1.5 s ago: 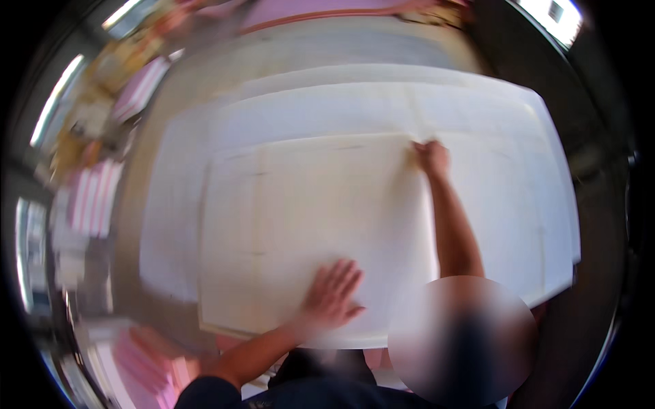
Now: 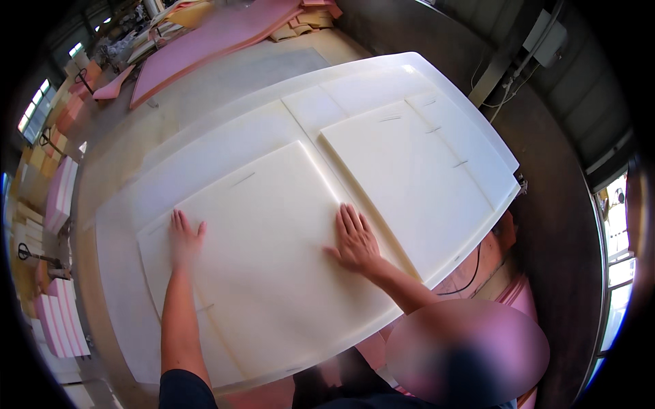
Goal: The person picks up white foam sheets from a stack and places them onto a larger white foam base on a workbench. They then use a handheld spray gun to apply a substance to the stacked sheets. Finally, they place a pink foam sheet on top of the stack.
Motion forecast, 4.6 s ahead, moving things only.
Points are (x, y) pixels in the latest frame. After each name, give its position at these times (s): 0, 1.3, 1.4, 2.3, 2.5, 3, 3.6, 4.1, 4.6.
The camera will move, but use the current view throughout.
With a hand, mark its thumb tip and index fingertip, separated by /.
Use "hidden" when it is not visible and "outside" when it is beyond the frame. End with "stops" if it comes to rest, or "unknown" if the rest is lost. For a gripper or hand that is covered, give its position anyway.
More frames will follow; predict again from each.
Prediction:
left hand: (202, 225)/(178, 211) (238, 332)/(204, 313) (234, 332)/(202, 313) unknown
right hand: (325, 247)/(343, 210) (318, 152)/(328, 129) (319, 161)/(330, 137) (451, 355)/(463, 347) (461, 352)/(471, 347) (525, 294)/(528, 287) (424, 119)/(419, 109) (404, 109)/(398, 109) (510, 180)/(508, 170)

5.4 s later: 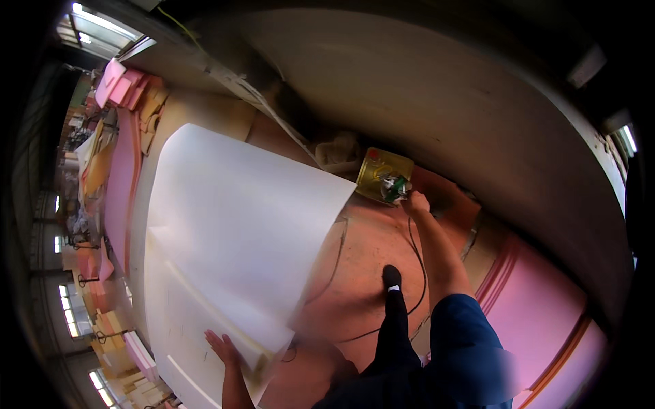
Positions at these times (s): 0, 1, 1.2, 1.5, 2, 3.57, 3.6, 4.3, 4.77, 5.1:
green and silver spray gun: (395, 188) (344, 328) (332, 354) (315, 387) outside outside outside outside outside outside
left hand: (224, 335)/(208, 329) (291, 353)/(270, 340) (291, 391)/(283, 376) (304, 400)/(289, 393) outside outside/(316, 407) outside/(317, 407) outside/(322, 408) stops
right hand: (401, 200)/(408, 197) (340, 325)/(345, 317) (330, 345)/(332, 337) (334, 364)/(333, 355) outside (329, 408)/(334, 400) (329, 408)/(334, 400) outside outside outside

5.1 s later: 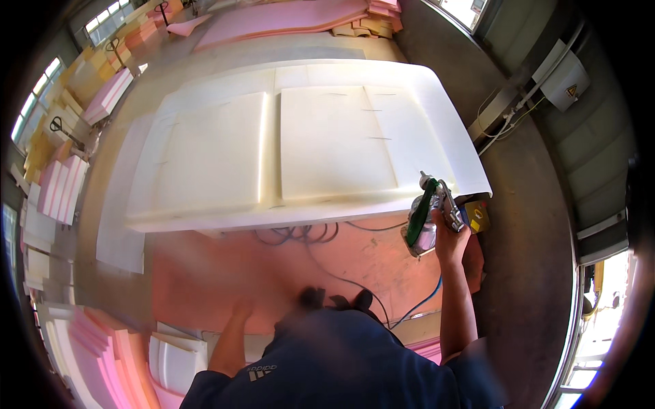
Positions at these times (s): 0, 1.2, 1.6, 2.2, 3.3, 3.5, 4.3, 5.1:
green and silver spray gun: (428, 213) (436, 257) (380, 261) (446, 282) (385, 247) (394, 264) (440, 276) (454, 281)
left hand: (255, 298)/(252, 302) (256, 291)/(257, 291) (249, 295)/(249, 298) (250, 283)/(248, 281) (252, 295)/(253, 301) (252, 291)/(252, 295) (268, 278)/(268, 283) (269, 284)/(268, 289)
right hand: (435, 211)/(439, 206) (442, 256)/(445, 252) (385, 267)/(390, 260) (451, 286)/(455, 284) (390, 256)/(392, 253) (402, 268)/(406, 267) (442, 285)/(443, 285) (464, 289)/(464, 287)

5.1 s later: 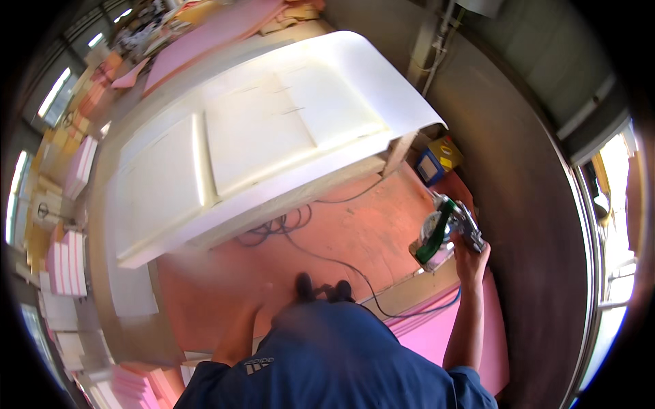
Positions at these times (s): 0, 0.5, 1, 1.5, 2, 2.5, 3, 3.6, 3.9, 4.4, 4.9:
green and silver spray gun: (442, 230) (377, 229) (223, 222) (203, 213) (172, 228) (141, 247) (141, 257) (185, 282) (158, 284) (183, 291) (191, 302)
left hand: (269, 284)/(271, 289) (255, 287)/(261, 292) (203, 321)/(205, 322) (200, 297)/(202, 296) (179, 289)/(183, 290) (169, 309)/(173, 312) (175, 308)/(180, 311) (180, 303)/(185, 307) stops
right hand: (455, 235)/(456, 234) (392, 226)/(389, 221) (226, 217)/(230, 217) (204, 213)/(210, 211) (172, 226)/(177, 229) (140, 246)/(143, 249) (142, 260)/(144, 260) (182, 283)/(191, 281) (160, 293)/(163, 289) (184, 298)/(189, 294) (192, 308)/(196, 308)

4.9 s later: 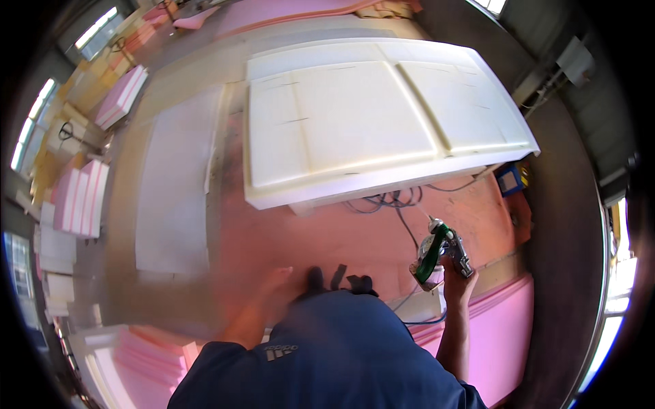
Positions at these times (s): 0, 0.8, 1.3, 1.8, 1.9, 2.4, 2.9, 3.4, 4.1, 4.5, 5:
green and silver spray gun: (438, 253) (443, 250) (464, 227) (388, 224) (387, 210) (421, 255) (490, 267) (518, 269) (539, 195) (550, 182) (530, 186)
left hand: (290, 267)/(288, 276) (282, 266)/(283, 272) (283, 267)/(283, 276) (281, 286)/(282, 294) (280, 287)/(280, 294) (285, 276)/(281, 285) (332, 251)/(326, 250) (399, 234)/(392, 234) (431, 215)/(425, 220) (439, 212)/(432, 216) (467, 216)/(459, 221)
right hand: (444, 258)/(445, 258) (449, 256)/(453, 256) (474, 234)/(474, 234) (401, 230)/(405, 228) (400, 220)/(404, 220) (426, 267)/(429, 261) (482, 281)/(493, 270) (515, 275)/(520, 272) (542, 199)/(542, 199) (553, 185)/(554, 185) (531, 188)/(532, 188)

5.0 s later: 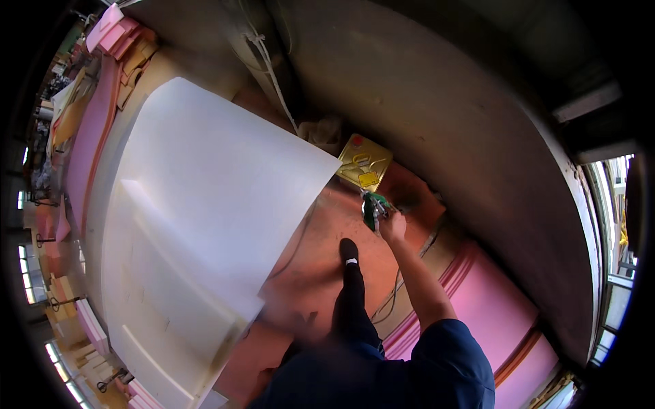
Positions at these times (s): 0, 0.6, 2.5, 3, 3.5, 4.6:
green and silver spray gun: (375, 210) (376, 149) hidden hidden hidden outside
right hand: (380, 214)/(384, 205) (378, 197)/(386, 185) (249, 363)/(248, 361) (240, 370)/(241, 368) (236, 389)/(233, 384) (233, 393)/(233, 389)

